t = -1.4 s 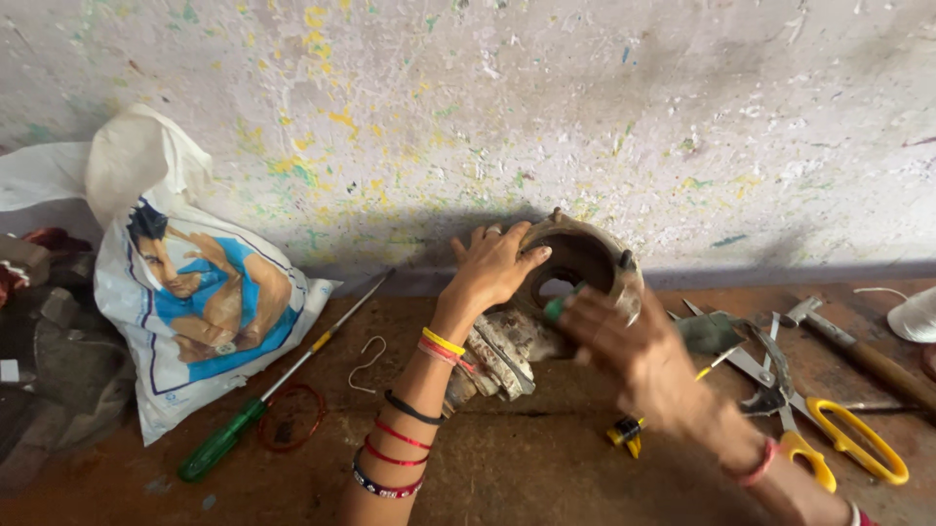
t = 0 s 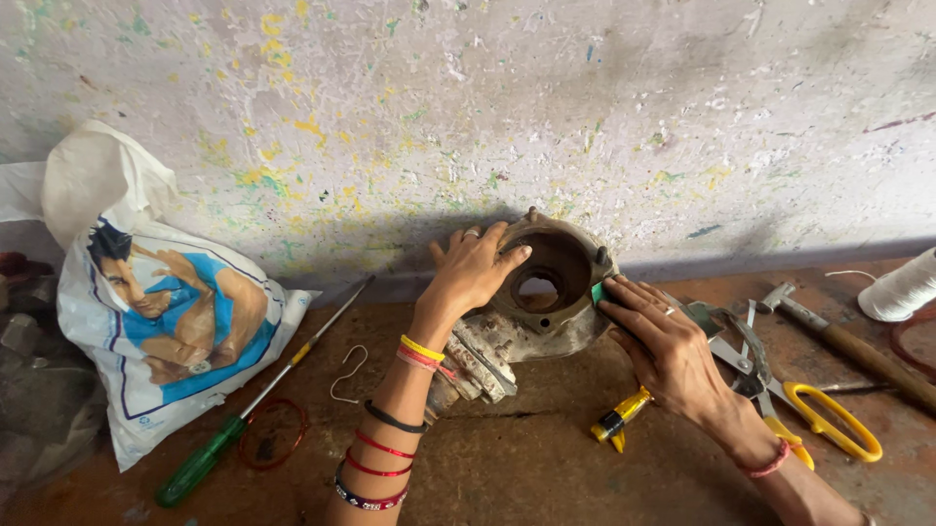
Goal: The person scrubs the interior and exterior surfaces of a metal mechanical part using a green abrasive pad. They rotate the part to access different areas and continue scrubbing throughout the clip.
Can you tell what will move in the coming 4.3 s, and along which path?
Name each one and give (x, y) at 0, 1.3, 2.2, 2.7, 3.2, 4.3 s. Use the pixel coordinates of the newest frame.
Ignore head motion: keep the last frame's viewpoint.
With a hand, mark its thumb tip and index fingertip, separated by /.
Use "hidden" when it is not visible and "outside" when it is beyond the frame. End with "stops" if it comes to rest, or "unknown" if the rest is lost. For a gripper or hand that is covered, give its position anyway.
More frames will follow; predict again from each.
green abrasive pad: (600, 292) (555, 301) (580, 280) (571, 289) (663, 251) (513, 258)
left hand: (528, 252)/(502, 224) (528, 254)/(501, 225) (527, 251)/(502, 223) (521, 244)/(497, 218) (496, 230)/(470, 182) (496, 250)/(490, 217)
right hand: (615, 337)/(605, 303) (598, 328)/(553, 308) (597, 330)/(578, 305) (585, 341)/(569, 307) (688, 261)/(674, 247) (520, 291)/(518, 280)

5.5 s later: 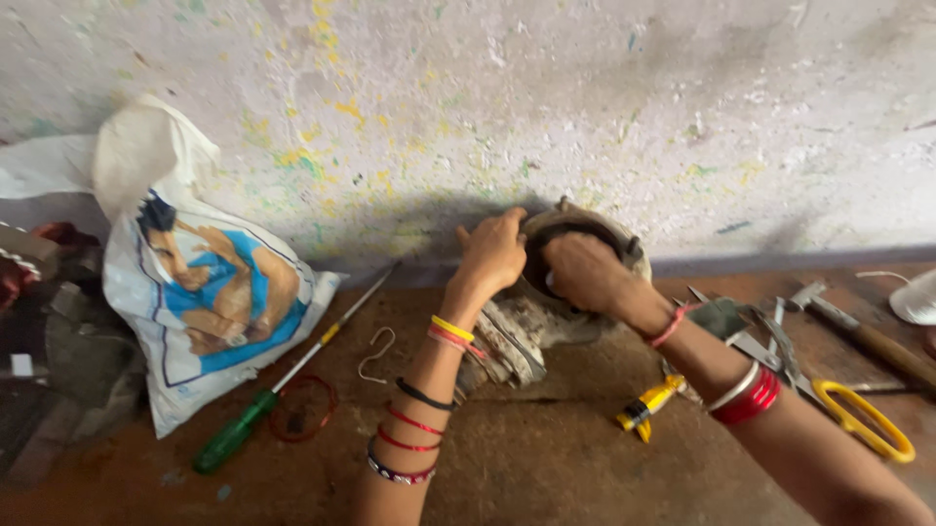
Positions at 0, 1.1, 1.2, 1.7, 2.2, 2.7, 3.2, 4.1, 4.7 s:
rusty metal pump housing: (554, 304) (557, 305) (554, 303) (557, 304) (557, 304) (557, 303) (565, 307) (546, 309) (570, 346)
green abrasive pad: (541, 257) (546, 244) (542, 242) (550, 235) (551, 239) (538, 263) (581, 233) (608, 161) (562, 170)
left hand: (521, 237)/(520, 214) (523, 243)/(526, 220) (523, 244)/(525, 219) (526, 245)/(526, 222) (525, 241)/(527, 219) (525, 243)/(527, 217) (521, 236)/(499, 207) (490, 318)/(489, 293) (518, 377)/(461, 363)
right hand: (559, 276)/(563, 273) (552, 281)/(546, 271) (554, 291)/(546, 268) (556, 288)/(543, 259) (558, 289)/(550, 274) (548, 293)/(538, 274) (613, 269)/(591, 236) (612, 183)/(614, 156) (588, 211)/(569, 176)

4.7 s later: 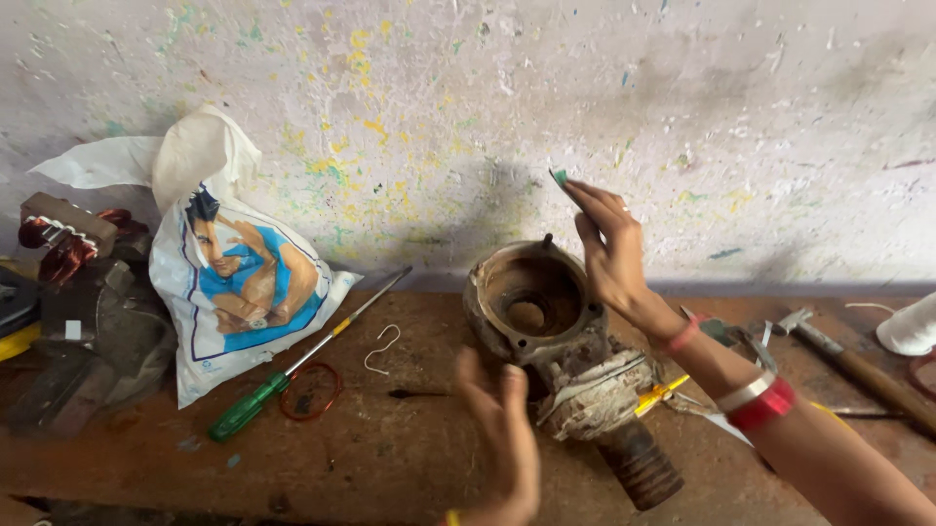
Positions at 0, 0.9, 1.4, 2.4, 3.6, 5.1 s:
green abrasive pad: (562, 178) (515, 272) (505, 268) (500, 295) (507, 280) (514, 286)
left hand: (512, 364)/(463, 351) (487, 251)/(499, 260) (477, 255)/(493, 258) stops
right hand: (585, 217)/(568, 184) (537, 308)/(534, 304) (529, 325)/(511, 293) (541, 315)/(513, 307) (541, 308)/(503, 277) (536, 317)/(500, 270)

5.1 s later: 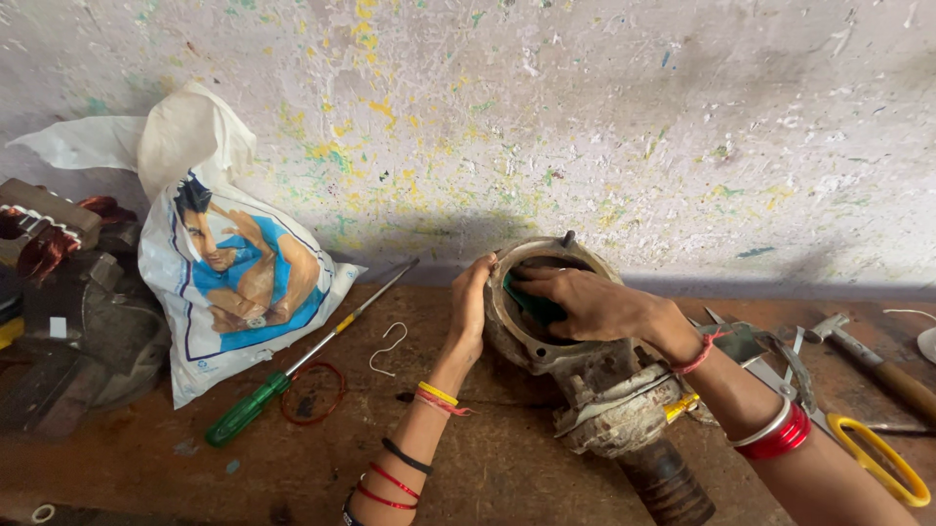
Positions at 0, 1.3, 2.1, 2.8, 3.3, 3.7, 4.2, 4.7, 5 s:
green abrasive pad: (526, 297) (527, 290) (525, 267) (521, 276) (537, 263) (528, 269) (534, 268) (519, 277) (510, 295)
right hand: (550, 331)/(511, 279) (539, 321)/(525, 286) (546, 301)/(527, 268) (553, 302)/(532, 273) (547, 295)/(546, 282) (543, 306)/(521, 289) (550, 310)/(525, 298) (536, 317)/(520, 305) (525, 311)/(511, 295)

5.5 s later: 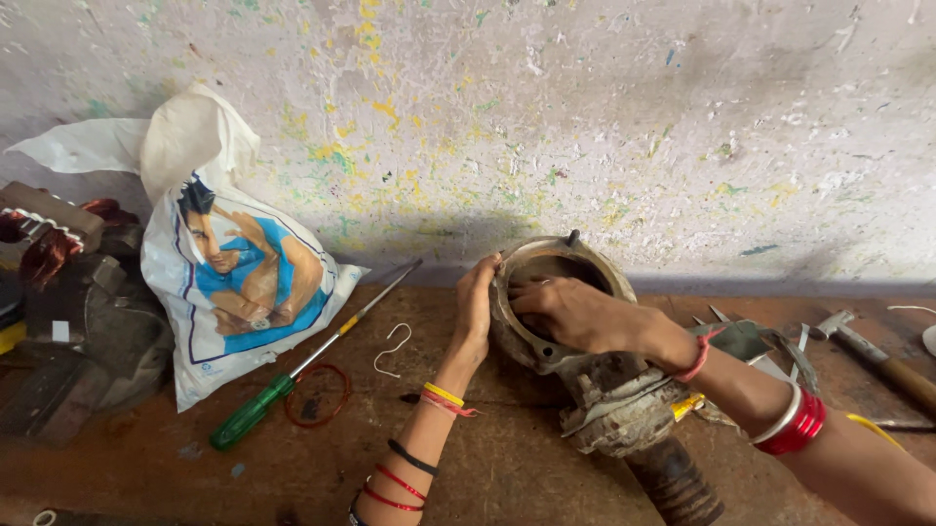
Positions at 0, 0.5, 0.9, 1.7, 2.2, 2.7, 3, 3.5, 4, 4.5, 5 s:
rusty metal pump housing: (579, 343) (581, 342) (578, 339) (581, 339) (592, 335) (597, 348) (597, 340) (596, 338) (594, 342) stops
green abrasive pad: (516, 297) (521, 312) (578, 252) (667, 260) (651, 215) (552, 296) (547, 286) (541, 285) (530, 305) (531, 306) (535, 318)
left hand: (489, 260)/(506, 263) (489, 259)/(504, 261) (489, 260)/(506, 263) (482, 272)/(493, 263) (487, 321)/(479, 308) (512, 268)/(525, 275) (505, 265)/(527, 276) stops
right hand: (547, 309)/(514, 296) (570, 315)/(551, 317) (590, 279)/(560, 242) (685, 297)/(682, 262) (665, 249)/(647, 213) (569, 330)/(551, 314) (560, 340)/(545, 324) (570, 332)/(545, 309) (585, 345)/(549, 320) (562, 333)/(540, 321) (577, 333)/(533, 315)

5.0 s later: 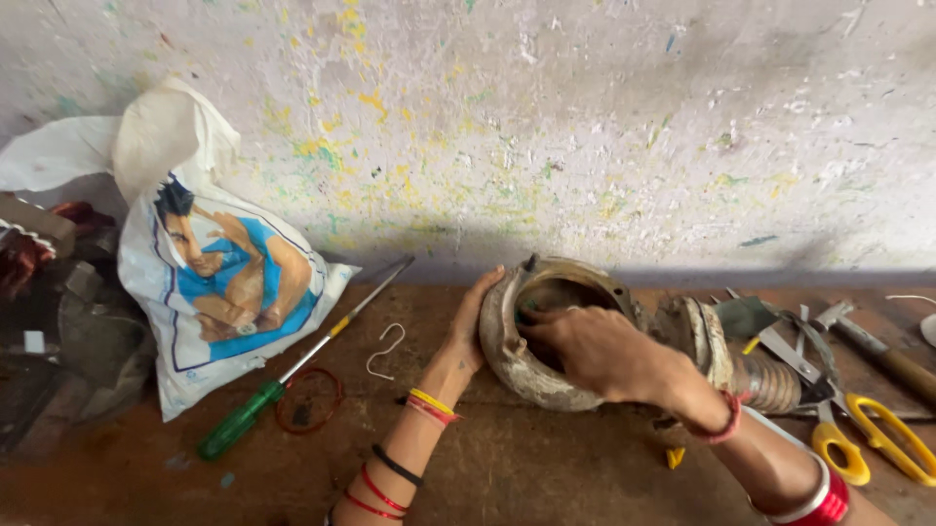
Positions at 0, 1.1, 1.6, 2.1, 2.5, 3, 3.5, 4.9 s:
rusty metal pump housing: (594, 342) (592, 338) (595, 337) (594, 332) (593, 337) (596, 334) (592, 317) (572, 313)
green abrasive pad: (532, 314) (524, 314) (528, 313) (537, 290) (745, 288) (741, 307) (728, 280) (553, 283)
left hand: (496, 263)/(518, 267) (498, 262)/(524, 275) (497, 258)/(523, 269) (495, 260)/(521, 274) (493, 261)/(518, 269) (503, 275)/(519, 263) (500, 260)/(510, 241) (511, 290)/(506, 258)
right hand: (577, 329)/(531, 311) (555, 322)/(513, 301) (569, 318)/(523, 307) (574, 313)/(560, 306) (764, 323)/(765, 285) (739, 345)/(758, 301) (727, 317)/(746, 278) (577, 315)/(548, 295)

